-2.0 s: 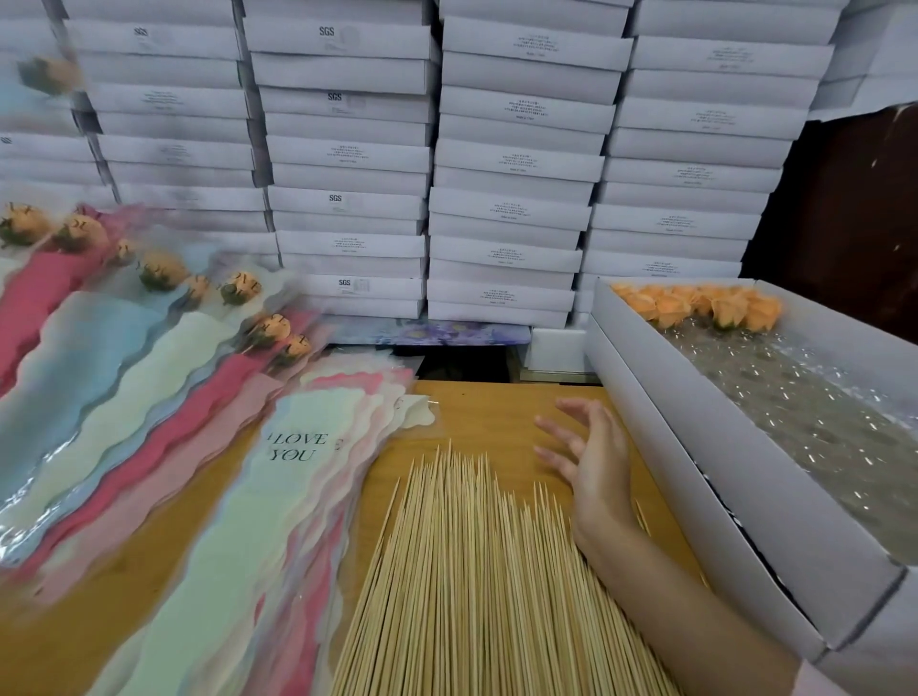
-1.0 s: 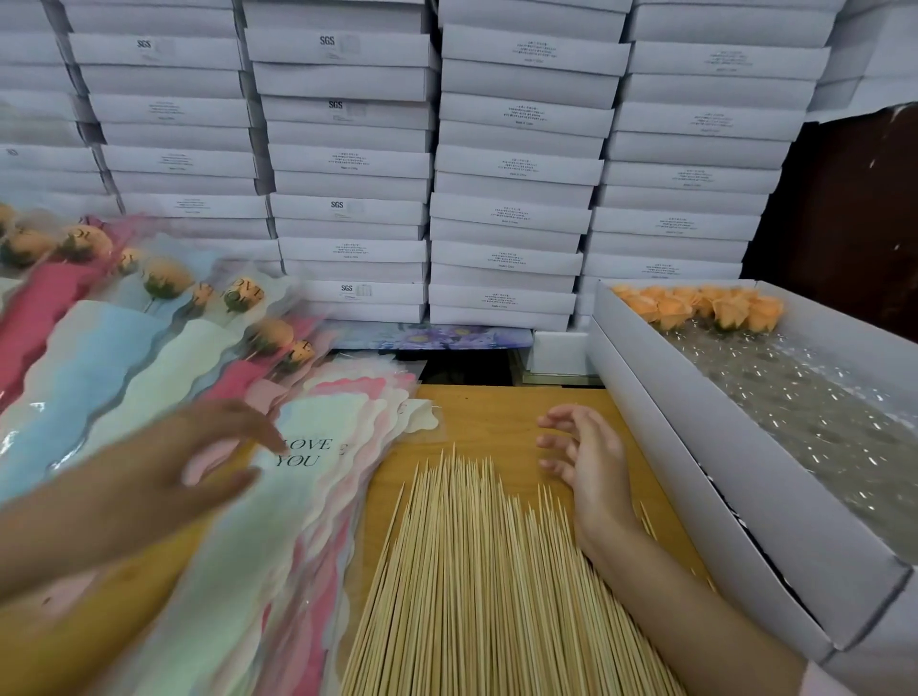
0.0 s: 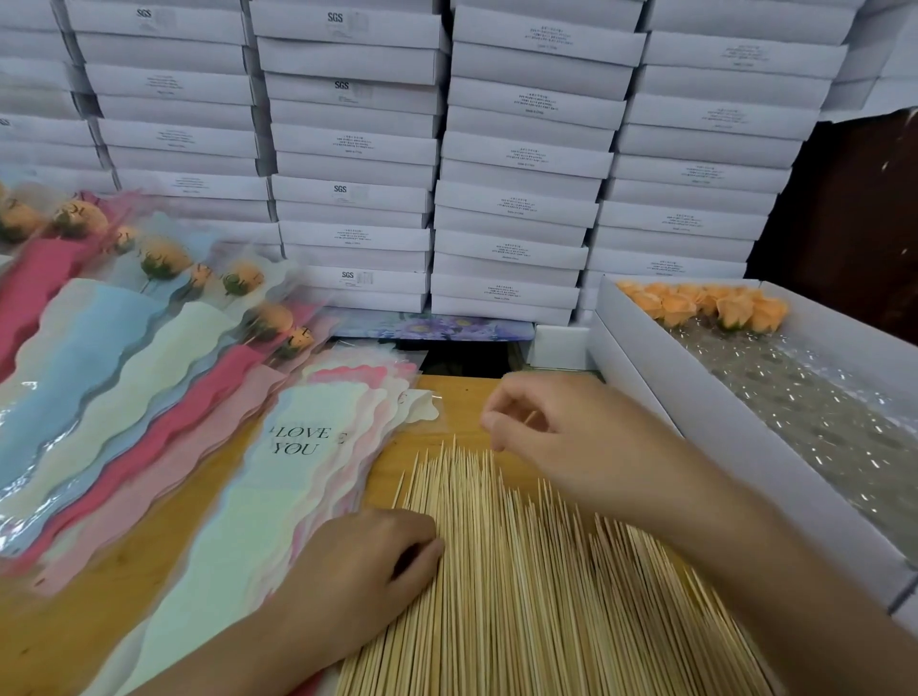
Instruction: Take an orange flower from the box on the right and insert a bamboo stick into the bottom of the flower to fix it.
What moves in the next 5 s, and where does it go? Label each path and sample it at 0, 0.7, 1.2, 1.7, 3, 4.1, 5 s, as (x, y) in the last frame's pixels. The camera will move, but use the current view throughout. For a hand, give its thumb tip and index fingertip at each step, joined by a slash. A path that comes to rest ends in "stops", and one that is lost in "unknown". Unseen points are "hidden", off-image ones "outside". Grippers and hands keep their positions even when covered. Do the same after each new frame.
orange rose head: (678, 309) (678, 309) (669, 308) (661, 307) (655, 282) (479, 473) (402, 451)
left hand: (450, 531)/(408, 560) (450, 534)/(410, 561) (451, 536)/(407, 562) (452, 536)/(417, 558) (450, 535)/(404, 568) (424, 498)/(437, 468) (406, 473)/(407, 436)
right hand: (471, 413)/(476, 433) (680, 313)/(687, 288) (663, 313)/(670, 294) (668, 330)/(667, 306) (628, 293)/(632, 280) (481, 491)/(460, 455) (467, 502)/(473, 462)

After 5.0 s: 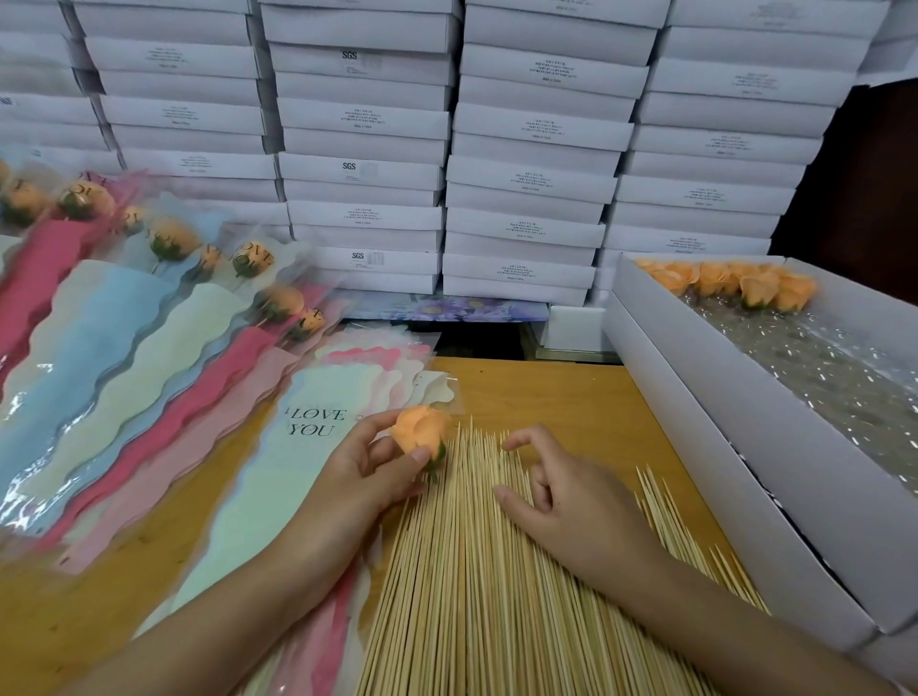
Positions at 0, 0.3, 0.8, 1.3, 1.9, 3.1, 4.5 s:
orange rose head: (420, 432) (425, 435) (427, 436) (429, 436) (424, 430) (417, 427) (394, 308)
thin bamboo stick: hidden hidden hidden (530, 485) (548, 534) (563, 577) (503, 477)
left hand: (427, 454)/(425, 416) (428, 458)/(426, 420) (429, 458)/(430, 423) (433, 454)/(428, 418) (420, 438)/(423, 418) (417, 445)/(424, 414) (305, 418)/(276, 399)
right hand: (487, 483)/(493, 443) (503, 486)/(489, 445) (509, 481)/(492, 444) (518, 447)/(533, 374) (507, 460)/(504, 388) (476, 497)/(443, 468) (496, 472)/(467, 466)

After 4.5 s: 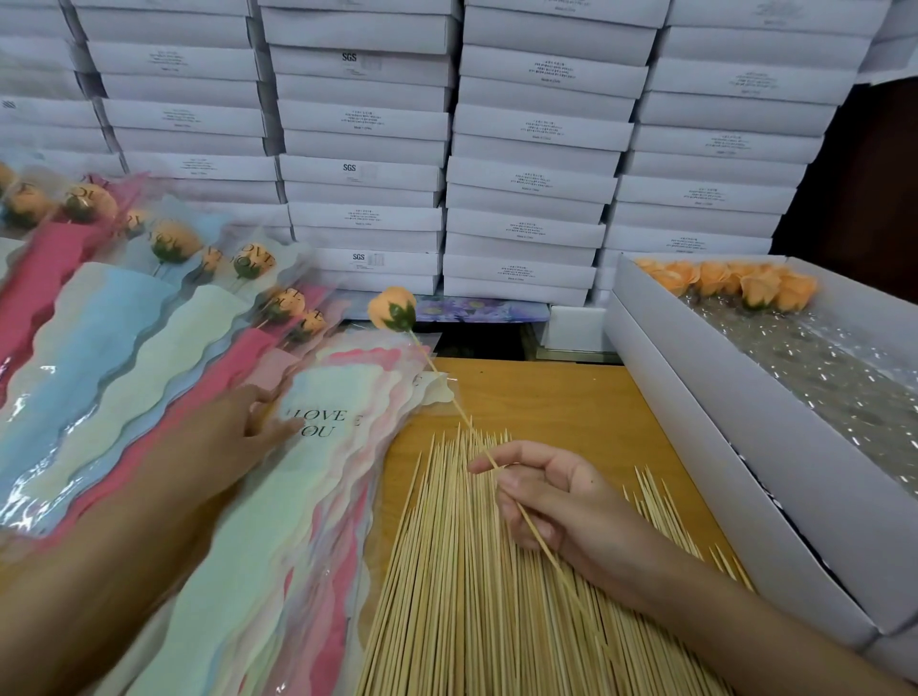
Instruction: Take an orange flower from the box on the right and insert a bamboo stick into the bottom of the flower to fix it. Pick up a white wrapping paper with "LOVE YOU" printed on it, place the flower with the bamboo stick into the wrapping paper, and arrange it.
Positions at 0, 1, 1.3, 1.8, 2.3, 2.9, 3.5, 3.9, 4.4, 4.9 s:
orange rose head: (393, 310) (420, 297) (457, 283) (531, 264) (543, 281) (535, 278) (627, 146) (696, 90) (632, 204) (558, 241)
thin bamboo stick: (502, 478) (507, 459) (523, 440) (563, 437) (563, 440) (557, 440) (555, 352) (577, 288) (524, 366) (492, 406)
white LOVE YOU wrapping sleeve: (268, 528) (258, 522) (273, 524) (387, 548) (433, 614) (407, 619) (407, 641) (423, 636) stops
left hand: (305, 419)/(277, 400) (293, 402)/(309, 400) (294, 415)/(326, 377) (404, 466)/(423, 394) (439, 468)/(434, 475) (434, 467)/(453, 427) (423, 450)/(406, 448) (428, 456)/(425, 458) (425, 451)/(428, 460) (424, 442)/(421, 455)
right hand: (495, 473)/(466, 468) (502, 462)/(474, 454) (520, 446)/(491, 435) (559, 418)/(536, 405) (557, 417)/(539, 408) (552, 420)/(533, 410) (546, 338)/(546, 306) (561, 307)/(557, 290) (532, 347)/(520, 335) (495, 381)/(485, 383)

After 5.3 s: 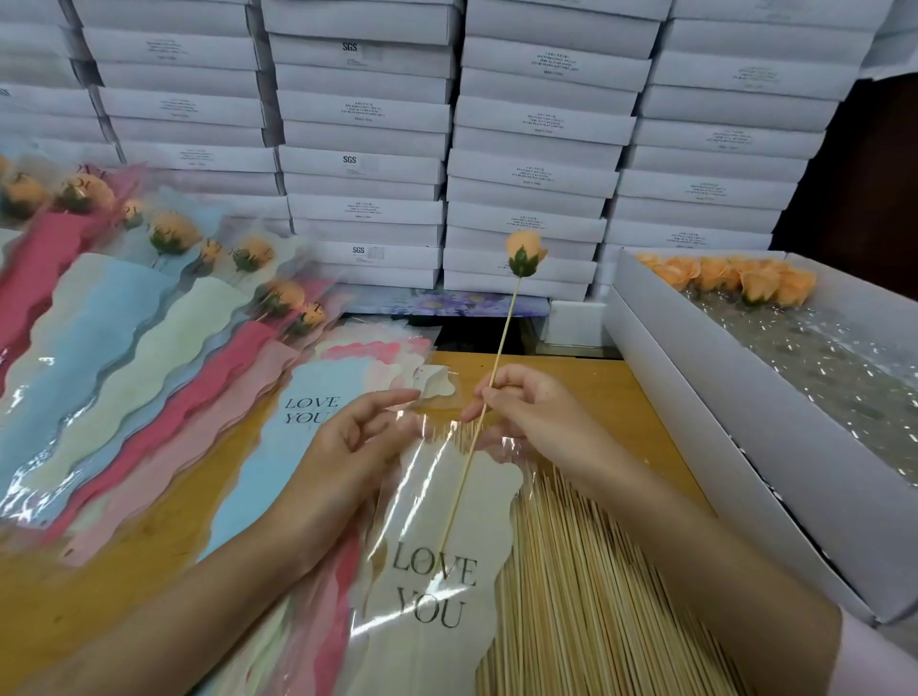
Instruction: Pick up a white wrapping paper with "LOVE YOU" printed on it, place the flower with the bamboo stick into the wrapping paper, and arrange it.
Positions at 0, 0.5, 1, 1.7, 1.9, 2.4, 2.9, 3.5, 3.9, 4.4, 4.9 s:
orange rose head: (525, 253) (549, 226) (600, 233) (549, 274) (535, 289) (524, 318) (532, 322) (531, 350) (512, 364) (496, 381) (485, 393)
thin bamboo stick: (480, 423) (485, 411) (507, 410) (464, 477) (459, 487) (454, 493) (457, 498) (448, 521) (440, 527) (432, 529) (420, 536)
white LOVE YOU wrapping sleeve: (427, 617) (436, 594) (432, 600) (439, 598) (439, 598) (435, 593) (435, 591) (427, 594) (422, 593) (418, 588) (411, 584)
left hand: (425, 422)/(428, 404) (460, 516)/(471, 492) (460, 538)/(434, 506) (472, 524)/(446, 502) (467, 518)/(443, 501) (473, 522)/(463, 501) (458, 515)/(451, 512) (466, 524)/(462, 532) (454, 512)/(460, 516) (457, 495)/(463, 460) (455, 482)/(460, 462)
right hand: (481, 385)/(472, 395) (492, 370)/(486, 347) (555, 303)/(561, 269) (547, 313)/(508, 327) (543, 312)/(494, 348) (509, 327)/(483, 386) (542, 329)/(557, 289) (533, 340)/(532, 318) (511, 353)/(511, 332) (500, 359)/(494, 352) (490, 360)/(480, 360)

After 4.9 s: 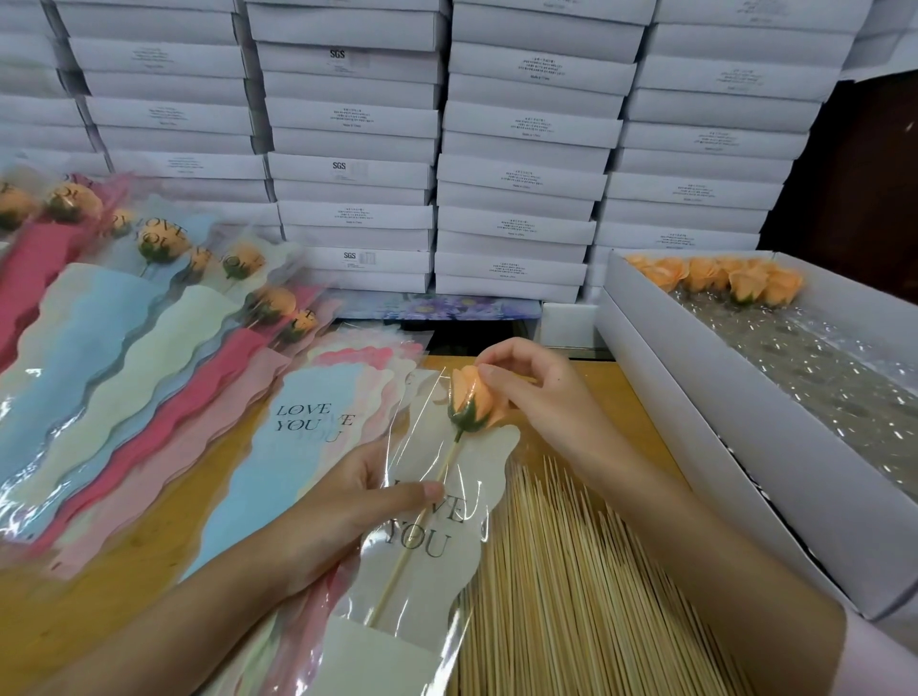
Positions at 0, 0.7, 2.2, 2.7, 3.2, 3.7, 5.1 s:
orange rose head: (475, 397) (458, 424) (440, 472) (436, 479) (429, 490) (429, 481) hidden
thin bamboo stick: (410, 542) (398, 553) (388, 577) (400, 551) (396, 554) (403, 550) hidden
left hand: (444, 488)/(450, 467) (437, 468)/(452, 467) (412, 435)/(444, 444) (431, 455)/(458, 482) (437, 447)/(454, 464) (431, 450)/(454, 441) unknown
right hand: (479, 365)/(469, 365) (449, 397)/(470, 394) (438, 447)/(472, 436) (460, 413)/(480, 414) (458, 408)/(473, 421) (490, 378)/(494, 392) unknown

